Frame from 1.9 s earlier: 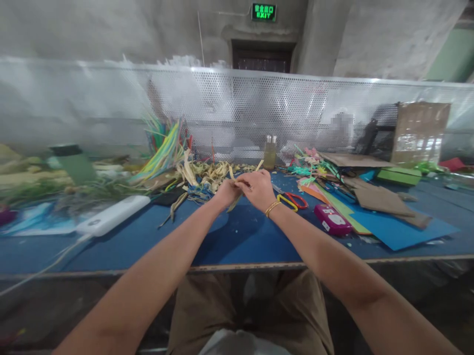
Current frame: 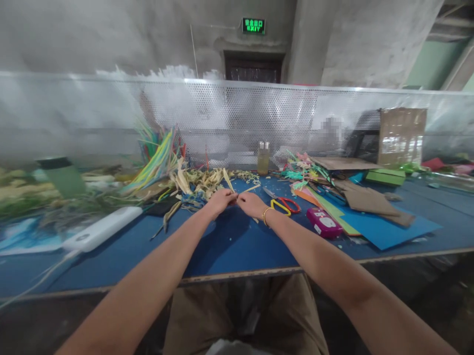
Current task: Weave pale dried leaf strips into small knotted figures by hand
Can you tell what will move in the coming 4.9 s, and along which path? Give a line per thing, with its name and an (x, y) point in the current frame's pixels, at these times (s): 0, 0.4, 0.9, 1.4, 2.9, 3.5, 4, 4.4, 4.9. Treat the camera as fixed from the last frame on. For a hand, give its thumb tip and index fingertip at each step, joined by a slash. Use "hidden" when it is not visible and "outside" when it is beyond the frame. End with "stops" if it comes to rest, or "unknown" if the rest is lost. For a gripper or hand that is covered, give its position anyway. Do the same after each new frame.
left hand: (239, 195)/(236, 202) (236, 194)/(233, 190) (239, 197)/(236, 197) (238, 196)/(235, 198) (236, 191)/(234, 191) (236, 187)/(235, 190) (240, 193)/(239, 192) (237, 191)/(236, 191) (238, 191)/(234, 191)
right hand: (239, 200)/(239, 207) (241, 196)/(241, 200) (236, 197)/(237, 193) (239, 195)/(238, 189) (229, 205)/(230, 211) (237, 192)/(235, 193) (237, 194)/(237, 202) (234, 198)/(233, 202) (232, 199)/(231, 202)

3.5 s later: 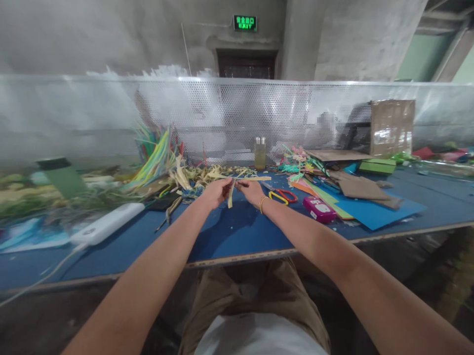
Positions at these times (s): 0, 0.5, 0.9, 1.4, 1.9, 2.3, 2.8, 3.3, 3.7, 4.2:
right hand: (236, 185)/(233, 186) (235, 186)/(236, 194) (232, 190)/(232, 195) (231, 192)/(230, 195) (233, 191)/(234, 196) (235, 188)/(235, 190) (231, 186)/(233, 193) (237, 186)/(240, 192) (235, 188)/(236, 193) (239, 189)/(240, 191)

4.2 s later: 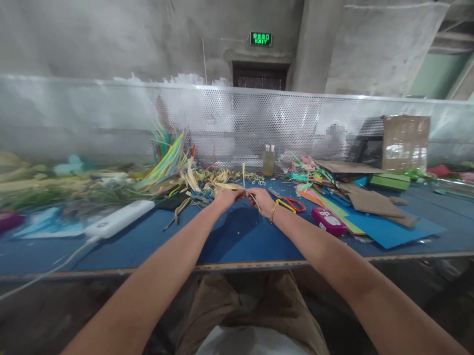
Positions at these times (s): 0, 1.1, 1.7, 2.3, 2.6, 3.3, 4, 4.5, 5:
right hand: (248, 194)/(249, 196) (242, 195)/(244, 202) (246, 191)/(246, 192) (249, 194)/(244, 194) (249, 194)/(245, 194) (247, 188)/(249, 190) (252, 181)/(255, 190) (247, 184)/(248, 186) (247, 186)/(247, 189)

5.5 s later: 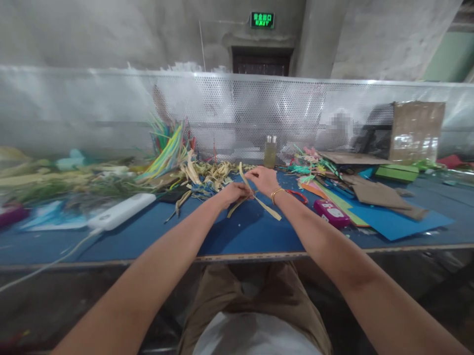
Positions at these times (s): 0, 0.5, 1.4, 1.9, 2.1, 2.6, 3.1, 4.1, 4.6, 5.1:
knotted pale dried leaf strips: (248, 188) (247, 185) (244, 183) stops
left hand: (255, 195)/(252, 195) (249, 189)/(249, 186) (246, 186)/(246, 188) (248, 184)/(245, 188) (249, 184)/(247, 180) (249, 185)/(251, 185) (246, 185)/(247, 187) (249, 182)/(247, 185) (251, 183)/(248, 186) (252, 186)/(248, 189)
right hand: (246, 175)/(247, 178) (254, 174)/(252, 177) (247, 185)/(247, 183) (248, 180)/(247, 183) (248, 179)/(247, 184) (250, 178)/(250, 179) (250, 180)/(248, 182) (250, 181)/(247, 180) stops

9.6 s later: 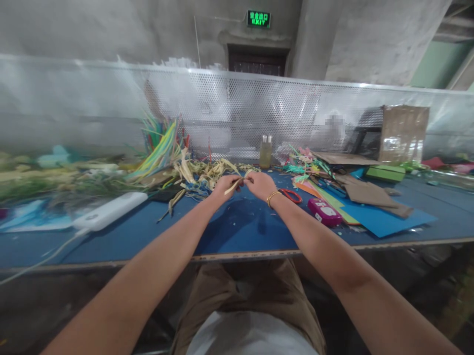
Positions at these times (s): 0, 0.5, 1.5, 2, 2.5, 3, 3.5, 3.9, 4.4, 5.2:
left hand: (243, 182)/(243, 188) (239, 181)/(242, 188) (242, 178)/(242, 184) (241, 177)/(242, 181) (239, 178)/(241, 182) (239, 178)/(241, 183) (240, 176)/(241, 179) (242, 178)/(243, 180) (239, 178)/(240, 186) (243, 177)/(242, 183)

